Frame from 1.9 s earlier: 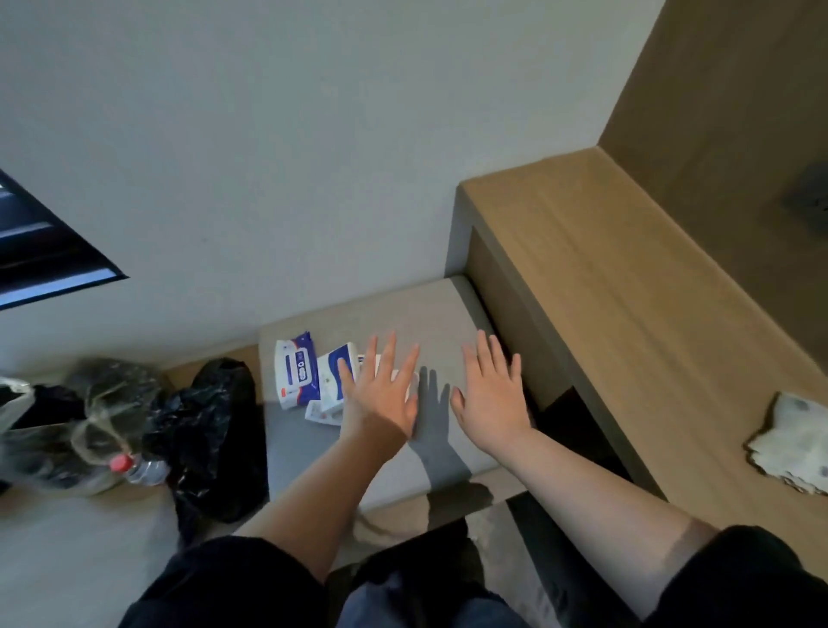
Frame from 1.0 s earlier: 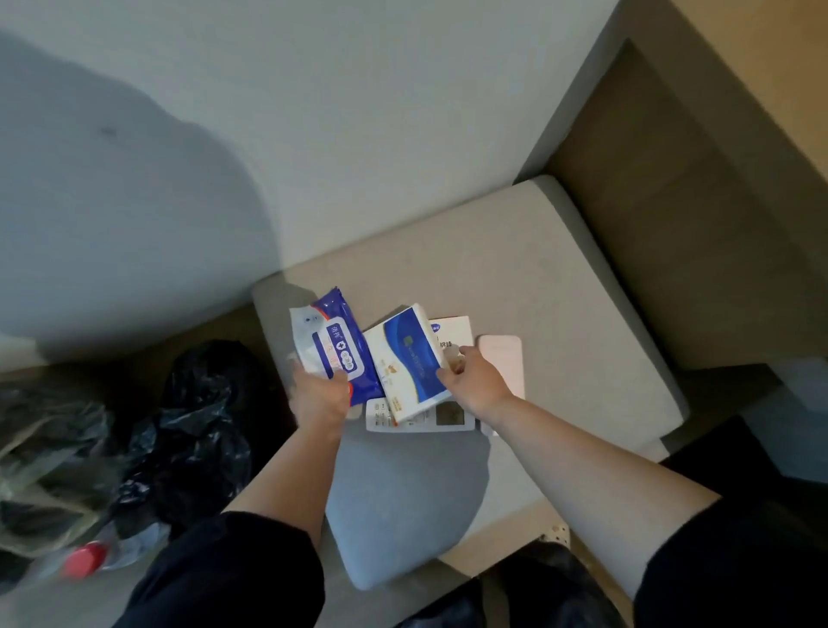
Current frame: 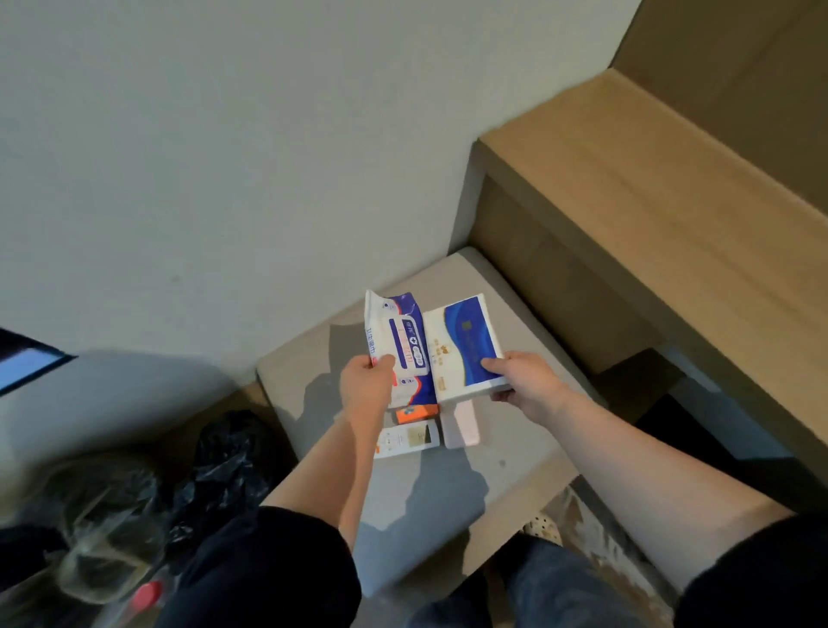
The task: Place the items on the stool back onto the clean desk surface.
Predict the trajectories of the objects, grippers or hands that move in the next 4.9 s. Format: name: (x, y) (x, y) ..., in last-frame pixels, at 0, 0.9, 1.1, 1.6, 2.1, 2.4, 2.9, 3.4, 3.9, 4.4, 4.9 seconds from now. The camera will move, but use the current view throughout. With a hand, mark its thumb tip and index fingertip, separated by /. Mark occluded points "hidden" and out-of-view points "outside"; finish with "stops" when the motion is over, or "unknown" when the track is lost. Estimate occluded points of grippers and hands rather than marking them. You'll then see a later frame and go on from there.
blue and white wet wipes pack: (400, 350) outside outside outside outside outside outside outside outside outside outside
white and blue tissue pack: (463, 347) outside outside hidden outside outside outside outside outside outside outside
left hand: (386, 363)/(387, 371) outside outside outside outside outside outside outside outside outside outside
right hand: (480, 365)/(485, 367) outside outside outside outside outside outside outside outside outside outside

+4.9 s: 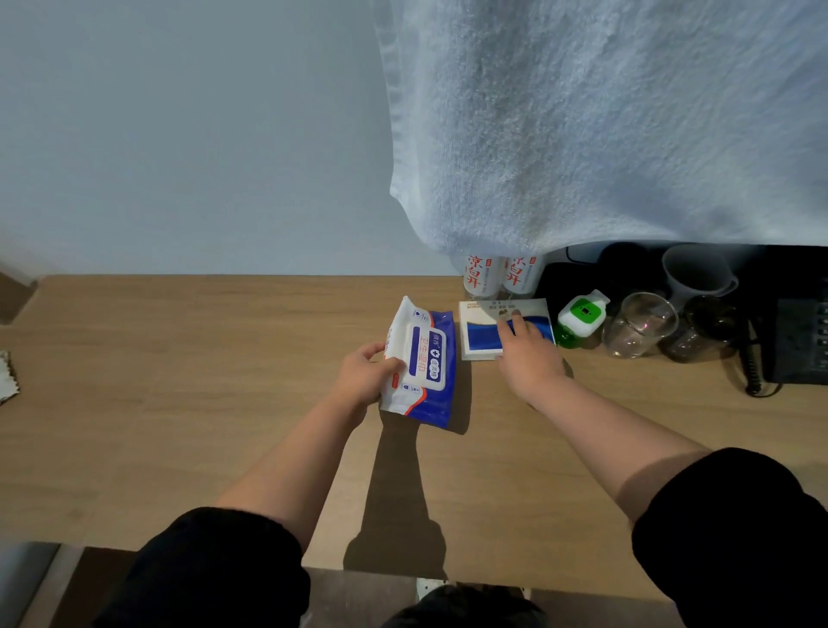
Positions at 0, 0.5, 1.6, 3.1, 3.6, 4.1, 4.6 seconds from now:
blue and white wet wipes pack: (420, 363) (507, 396) (684, 383) hidden hidden hidden hidden
left hand: (403, 364)/(396, 348) (465, 365)/(465, 357) (576, 379)/(567, 368) outside outside outside outside
right hand: (502, 355)/(502, 315) (536, 373)/(535, 362) (649, 392)/(670, 372) outside outside outside outside

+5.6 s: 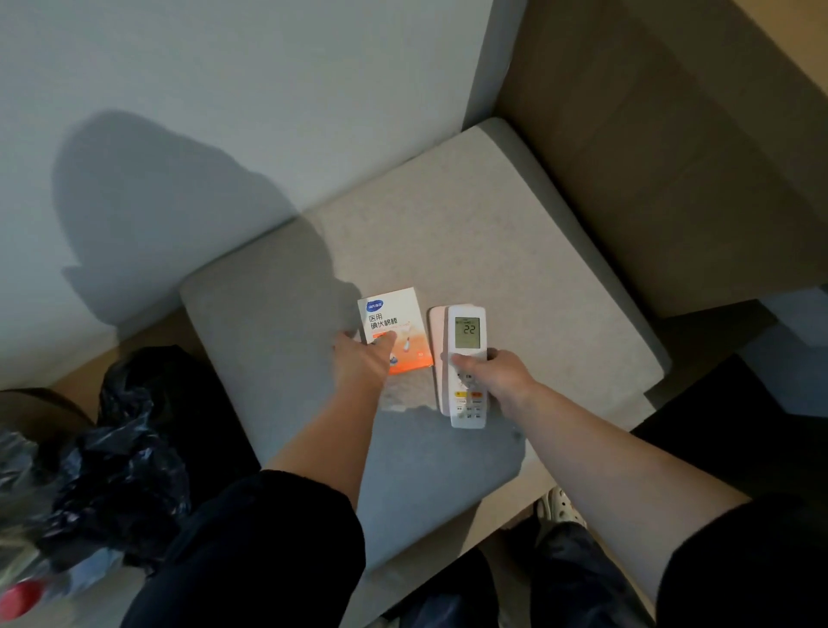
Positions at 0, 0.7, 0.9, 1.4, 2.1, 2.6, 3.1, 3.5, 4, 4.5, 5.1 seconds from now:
orange and white box: (396, 330) (398, 344) (425, 348) (659, 277) hidden hidden hidden hidden hidden hidden hidden
white remote control: (467, 366) (451, 369) (479, 364) (804, 387) hidden hidden hidden hidden hidden hidden hidden
pale pink power bank: (440, 359) (474, 364) (504, 364) outside hidden hidden hidden hidden hidden hidden hidden
left hand: (393, 337)/(366, 335) (408, 357)/(400, 356) (428, 362)/(428, 357) (673, 282)/(646, 276) unknown
right hand: (449, 356)/(456, 362) (450, 354)/(453, 349) (480, 349)/(486, 351) outside/(825, 355) unknown

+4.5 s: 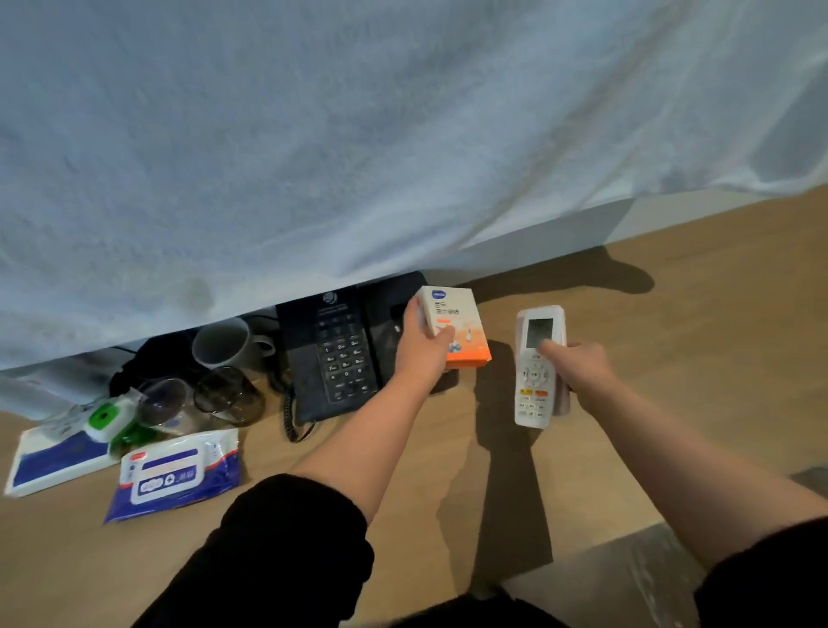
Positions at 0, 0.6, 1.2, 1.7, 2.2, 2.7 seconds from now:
orange and white box: (454, 326) (490, 326) (461, 316) stops
white remote control: (537, 366) (584, 347) (529, 325) (529, 324) (581, 305) (560, 304)
pale pink power bank: (560, 382) (602, 352) (546, 328) (522, 327) (527, 319) (503, 312)
left hand: (445, 328)/(414, 295) (503, 362)/(503, 311) (519, 339)/(513, 341) (516, 359)/(509, 339) (563, 347)/(547, 308) (526, 342)/(505, 300)
right hand: (538, 346)/(544, 354) (581, 328)/(582, 340) (535, 302)/(536, 312) (511, 317)/(530, 295) (563, 307)/(577, 281) (549, 312)/(562, 290)

